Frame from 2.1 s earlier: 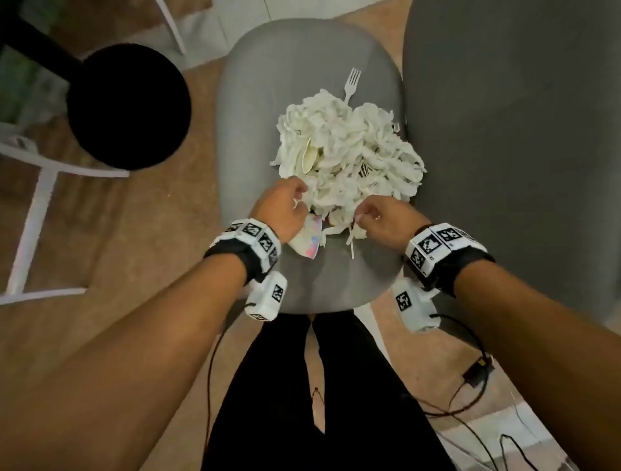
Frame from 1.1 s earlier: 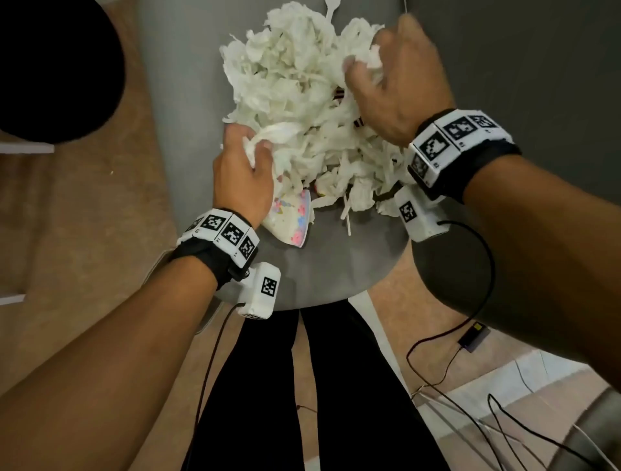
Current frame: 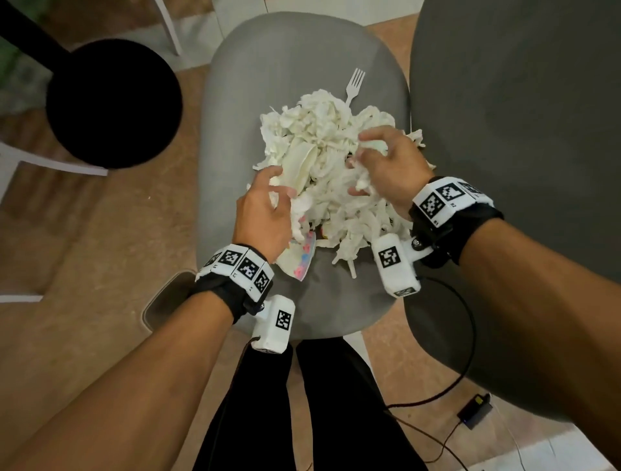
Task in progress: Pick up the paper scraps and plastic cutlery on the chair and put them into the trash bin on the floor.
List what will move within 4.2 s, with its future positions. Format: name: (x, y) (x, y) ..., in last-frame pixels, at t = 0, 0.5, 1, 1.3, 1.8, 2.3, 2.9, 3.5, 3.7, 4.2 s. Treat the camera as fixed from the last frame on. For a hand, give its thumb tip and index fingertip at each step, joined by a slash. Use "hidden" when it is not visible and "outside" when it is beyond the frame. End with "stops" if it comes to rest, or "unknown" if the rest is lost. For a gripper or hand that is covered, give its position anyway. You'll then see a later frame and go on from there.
unicorn-print paper cup: (298, 256) (298, 256) (298, 256) (298, 256) (298, 256) (301, 250) (273, 252) (237, 267) (220, 275) (171, 312)
white paper scraps: (281, 197) (193, 284) (133, 343) (164, 330) hidden hidden hidden hidden hidden hidden
white paper scraps: (367, 165) (244, 248) (163, 303) (167, 325) hidden hidden hidden hidden hidden hidden
white paper scraps: hidden hidden hidden hidden hidden hidden (331, 188) (292, 185) (271, 260) (147, 285)
left hand: (282, 189)/(291, 180) (226, 213)/(229, 260) (131, 354)/(119, 340) (157, 345)/(150, 331) (149, 293)/(154, 287) (301, 257)/(271, 216) (271, 260)/(254, 228) (233, 278)/(216, 253) (216, 285)/(198, 262) (166, 322)/(148, 312)
right hand: (361, 146)/(355, 151) (284, 175)/(304, 214) (162, 314)/(168, 299) (159, 326)/(181, 295) (169, 280)/(157, 278) (327, 208)/(321, 201) (331, 188)/(330, 179) (281, 180)/(295, 193) (238, 186)/(273, 219) (128, 267)/(146, 291)

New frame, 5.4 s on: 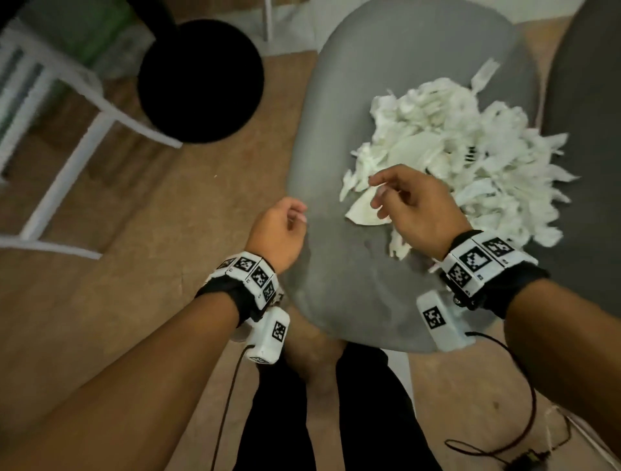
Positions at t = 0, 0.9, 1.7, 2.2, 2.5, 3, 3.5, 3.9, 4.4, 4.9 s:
flattened white paper cup: (412, 152) (410, 148) (304, 221) (185, 323) (210, 312) hidden hidden hidden hidden hidden
crushed white paper cup: (367, 209) (367, 209) (367, 209) (367, 209) (367, 209) (375, 203) (383, 197) (368, 198) (352, 213) (275, 243)
zebra-striped paper cup: hidden (437, 163) (437, 163) (437, 163) (437, 163) (437, 163) (433, 163) (426, 162) (408, 154) (306, 221)
white paper scraps: hidden (509, 147) (344, 202) (228, 296) (231, 297) hidden hidden hidden hidden hidden
left hand: (300, 218)/(307, 213) (411, 160)/(405, 149) (307, 233)/(303, 212) (188, 331)/(179, 320) (210, 320)/(199, 309) (273, 237)/(280, 229) (381, 212)/(366, 196) (363, 211)/(348, 188) (345, 225)/(331, 199) (263, 250)/(255, 231)
right hand: (384, 190)/(369, 186) (511, 148)/(502, 148) (337, 187)/(351, 226) (215, 292)/(233, 280) (230, 301)/(249, 280) (314, 210)/(309, 214) (448, 154)/(457, 131) (436, 174)/(449, 146) (434, 170)/(432, 143) (302, 233)/(307, 221)

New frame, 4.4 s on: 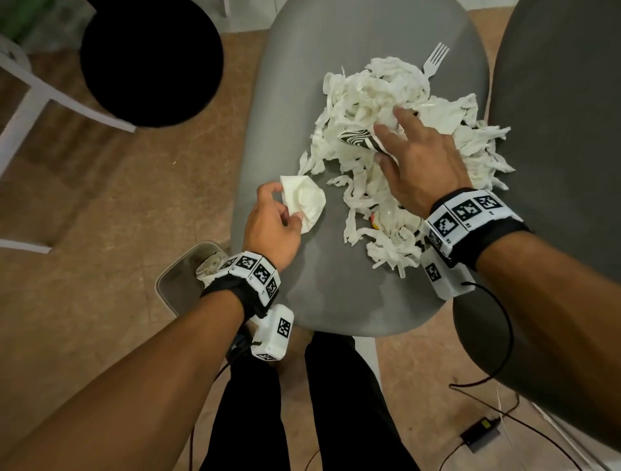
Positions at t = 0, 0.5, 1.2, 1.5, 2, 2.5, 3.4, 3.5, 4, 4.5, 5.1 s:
crushed white paper cup: (304, 200) (224, 233) (152, 292) hidden hidden hidden hidden hidden hidden hidden hidden
zebra-striped paper cup: (362, 140) (261, 209) (208, 290) (208, 290) hidden hidden hidden hidden hidden hidden hidden
white paper scraps: hidden hidden hidden hidden (354, 117) (334, 132) (328, 155) (334, 162) (290, 194) (169, 283) (188, 294)
white paper scraps: hidden hidden hidden hidden hidden (380, 106) (394, 139) (387, 138) (336, 167) (182, 274) (196, 294)
left hand: (297, 213)/(282, 186) (212, 240)/(203, 220) (161, 302)/(166, 291) (177, 256)/(187, 252) (357, 141)/(350, 95) (318, 126)/(325, 135) (330, 153)/(328, 142) (338, 164)/(331, 182) (282, 196)/(263, 226) (177, 296)/(180, 284) (176, 298)/(182, 285)
right hand: (381, 156)/(380, 128) (246, 221)/(254, 209) (186, 291)/(187, 284) (235, 220)/(231, 218) (426, 132)/(418, 129) (394, 117)/(383, 85) (400, 154)/(400, 136) (401, 149)/(392, 127) (336, 149)/(364, 200) (168, 279)/(183, 279) (187, 284)/(189, 269)

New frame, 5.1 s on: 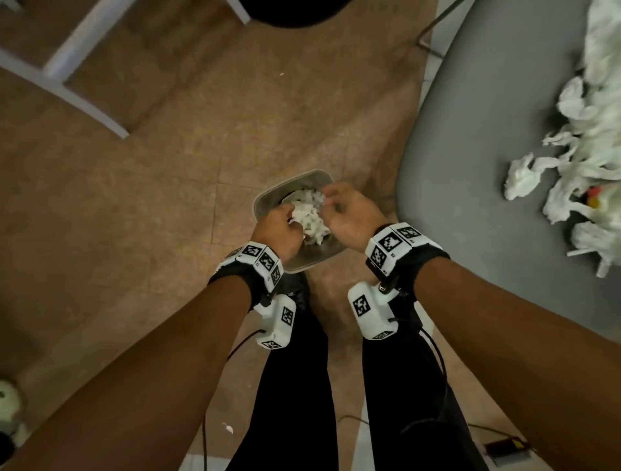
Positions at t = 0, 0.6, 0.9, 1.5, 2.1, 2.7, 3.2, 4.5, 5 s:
white paper scraps: (522, 177) (522, 177) (610, 111) (593, 103) (515, 158) (514, 161) (476, 171) (312, 220) hidden
white paper scraps: hidden hidden hidden outside (593, 109) outside (596, 111) (319, 208) hidden
left hand: (296, 222)/(298, 209) (532, 192)/(562, 136) (616, 149)/outside (602, 111)/(589, 110) (519, 137)/(541, 123) (514, 131)/(538, 121) (502, 121)/(477, 167) (299, 200)/(307, 198) (523, 167)/(531, 143)
right hand: (322, 208)/(321, 193) outside/(602, 118) outside outside outside/(608, 103) outside (585, 88)/(590, 148) (326, 189)/(326, 159) (576, 120)/(550, 107)

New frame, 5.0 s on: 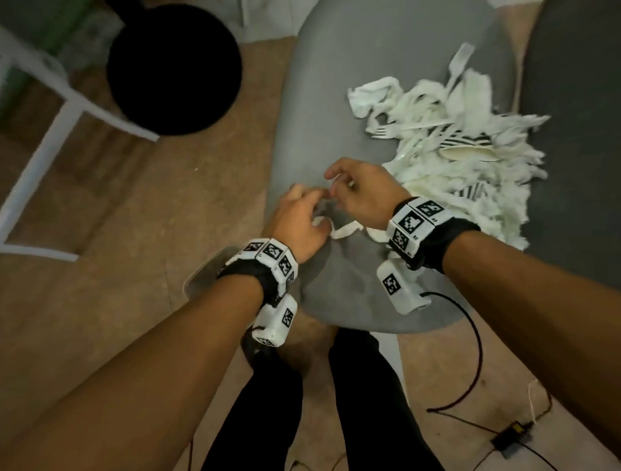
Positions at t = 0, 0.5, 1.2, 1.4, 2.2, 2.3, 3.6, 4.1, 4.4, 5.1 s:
white paper scraps: hidden (420, 150) (383, 163) (378, 161) (217, 277) (186, 280) hidden hidden hidden hidden
flat white paper piece: (474, 100) (474, 100) (438, 113) (432, 111) (230, 228) (211, 259) hidden hidden hidden hidden
white plastic spoon: hidden hidden hidden hidden (334, 195) (334, 195) (371, 183) (340, 170) (325, 174) (189, 262)
white plastic fork: (403, 128) (403, 128) (403, 128) (403, 128) (403, 128) (403, 128) (403, 128) (363, 125) (354, 131) (182, 245)
crumpled white paper scrap: (374, 96) (374, 96) (374, 96) (374, 96) (374, 96) (374, 96) (374, 96) (374, 96) (365, 100) (202, 244)
left hand: (329, 220)/(333, 200) (392, 192)/(423, 153) (375, 168)/(368, 164) (366, 162)/(363, 164) (199, 265)/(196, 286) (186, 285)/(186, 303) (358, 193)/(358, 176) (330, 182)/(333, 178) (319, 187)/(321, 184) (200, 271)/(198, 271)
right hand: (340, 185)/(327, 179) (469, 124)/(458, 118) (463, 118)/(469, 99) (459, 110)/(457, 127) (243, 228)/(247, 220) (223, 259)/(229, 253) (437, 125)/(424, 123) (396, 135)/(385, 137) (381, 129)/(372, 124) (209, 268)/(208, 263)

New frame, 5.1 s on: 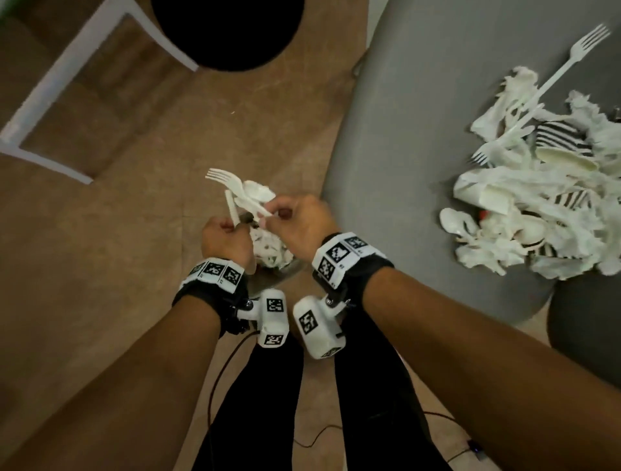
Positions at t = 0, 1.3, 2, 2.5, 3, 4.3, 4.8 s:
white plastic fork: (571, 60) (571, 60) (571, 55) (571, 52) (438, 81) hidden hidden
white plastic fork: (505, 138) hidden (503, 112) (457, 95) (379, 152) hidden hidden
small white paper scrap: (506, 100) (506, 100) (506, 100) (499, 57) (408, 91) hidden hidden
left hand: (244, 222)/(239, 221) (454, 129)/(460, 127) (483, 137)/(481, 132) (450, 121)/(442, 121) (369, 180)/(385, 150) (244, 242)/(249, 236) (432, 162)/(458, 125)
right hand: (263, 221)/(261, 215) (521, 122)/(507, 111) unknown

